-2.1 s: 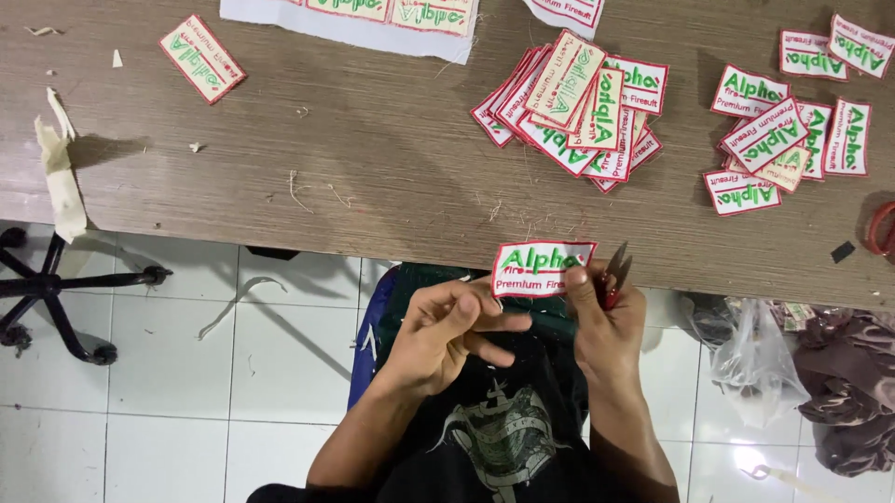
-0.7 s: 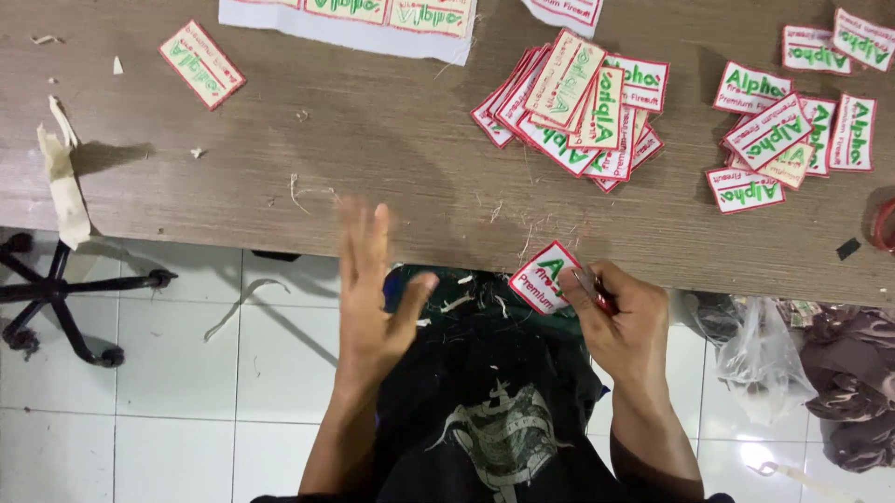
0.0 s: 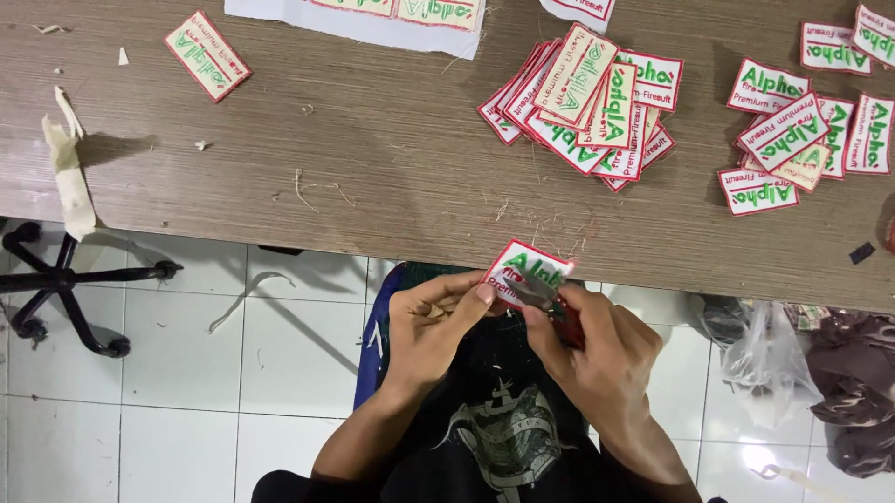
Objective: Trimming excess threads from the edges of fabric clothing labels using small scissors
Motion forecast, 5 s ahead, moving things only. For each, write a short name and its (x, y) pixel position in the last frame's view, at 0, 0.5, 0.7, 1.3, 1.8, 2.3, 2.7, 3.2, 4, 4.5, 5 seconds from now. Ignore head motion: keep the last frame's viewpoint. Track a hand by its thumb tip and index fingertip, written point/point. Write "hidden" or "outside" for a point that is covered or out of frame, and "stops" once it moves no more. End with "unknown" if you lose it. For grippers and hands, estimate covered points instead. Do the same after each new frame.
red-bordered Alpha fabric label: (531, 278) (524, 282) (525, 284) (519, 282) (517, 292) (520, 298) (517, 323) (521, 318) (514, 318) (527, 316) (517, 308)
small red-handled thread snips: (554, 306) (545, 302) (549, 304) (545, 312) (539, 318) (541, 320) (570, 316) (575, 315) (547, 316) (580, 324) (575, 309)
left hand: (490, 292)/(495, 274) (493, 298)/(503, 279) (495, 301)/(506, 282) (498, 305)/(488, 254) (497, 314)/(494, 297) (498, 318)/(497, 301) (507, 328)/(502, 306) (512, 321)/(515, 303) (517, 316)/(514, 302) (511, 317)/(532, 322) (502, 308)/(507, 285)
right hand: (530, 307)/(561, 296) (523, 311)/(555, 300) (530, 314)/(559, 302) (526, 324)/(553, 309) (519, 328)/(551, 316) (522, 330)/(547, 317) (536, 312)/(547, 307) (542, 302)/(541, 311) (526, 323)/(547, 317) (544, 314)/(552, 334) (556, 320)/(582, 285)

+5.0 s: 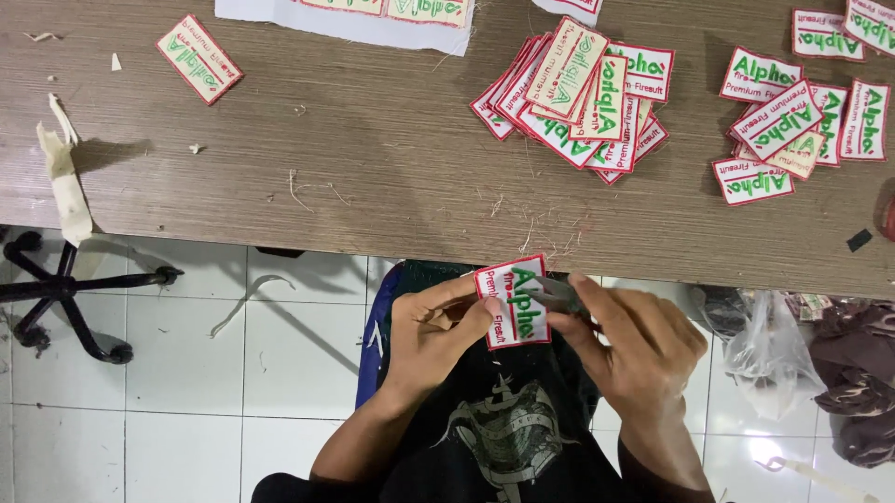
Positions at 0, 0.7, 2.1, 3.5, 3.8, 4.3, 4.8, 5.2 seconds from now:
red-bordered Alpha fabric label: (513, 302) (516, 319) (545, 270) (543, 295) (539, 303) (524, 314) (524, 325) (515, 328)
small red-handled thread snips: (571, 302) (551, 318) (612, 294) (578, 277) (576, 274) (606, 287) (602, 283) (608, 289)
left hand: (498, 303)/(503, 280) (508, 317)/(489, 260) (544, 380)/(554, 356) (535, 264)/(540, 255) (531, 272)/(541, 266) (524, 275)/(533, 275) (525, 288)/(537, 276) (520, 289)/(529, 286)
right hand: (552, 313)/(577, 278) (530, 324)/(557, 304) (567, 283)/(574, 300) (568, 289)/(601, 278) (564, 287)/(593, 280) (585, 294)/(620, 272) (581, 297)/(617, 273) (591, 300)/(627, 280)

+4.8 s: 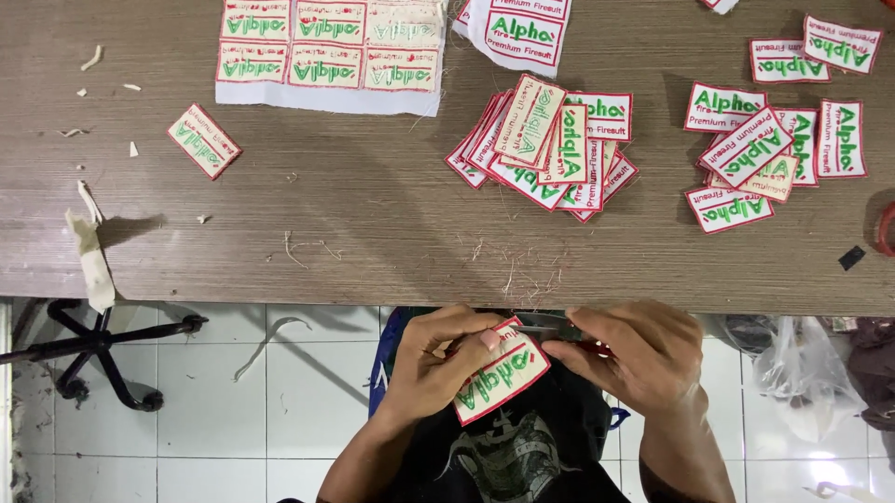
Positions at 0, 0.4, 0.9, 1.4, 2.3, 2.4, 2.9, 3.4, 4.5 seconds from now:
red-bordered Alpha fabric label: (496, 372) (488, 375) (494, 379) (484, 358) (490, 344) (489, 344) (487, 352) (480, 358) (542, 325)
small red-handled thread snips: (565, 328) (571, 334) (564, 337) (558, 351) (592, 335) (577, 337) (567, 346) (557, 344) (615, 355)
left hand: (496, 335)/(508, 323) (490, 338)/(501, 333) (498, 344)/(510, 337) (491, 331)/(499, 333) (478, 321)/(479, 312) (475, 320)/(474, 314) (481, 325)/(478, 317) (481, 329)/(477, 320) (448, 321)/(469, 313)
right hand: (546, 343)/(579, 318) (556, 346)/(589, 325) (549, 347)/(579, 331) (548, 364)/(574, 338) (564, 366)/(581, 313) (566, 350)/(573, 323) (543, 350)/(572, 335) (537, 352)/(560, 334) (567, 338)/(580, 329)

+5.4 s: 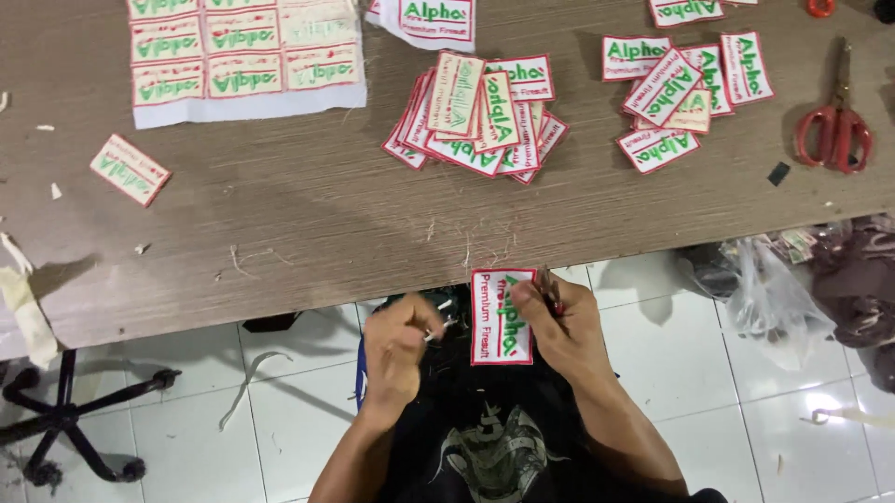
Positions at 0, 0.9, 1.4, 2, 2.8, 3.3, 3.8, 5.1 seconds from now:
red-bordered Alpha fabric label: (502, 317) (474, 304) (630, 91) (630, 41) stops
small red-handled thread snips: (550, 293) (526, 283) (684, 187) (496, 52) (493, 50) (473, 44) (474, 75) (474, 69)
red-bordered Alpha fabric label: (456, 94) (456, 94) (456, 94) (454, 70) (445, 66) (437, 82) (450, 103) (460, 85)
left hand: (397, 341)/(442, 344) (460, 275)/(470, 274) (427, 244)/(432, 222) (442, 71)/(432, 94) (448, 67)/(443, 60) (432, 61)/(434, 61) (433, 73)/(442, 85) (424, 70)/(408, 53)
right hand: (515, 288)/(529, 320) (501, 288)/(503, 290) (646, 169)/(651, 153) (483, 66)/(488, 33) (462, 64)/(478, 56) (457, 49)/(481, 29) (459, 79)/(481, 72) (461, 75)/(479, 64)

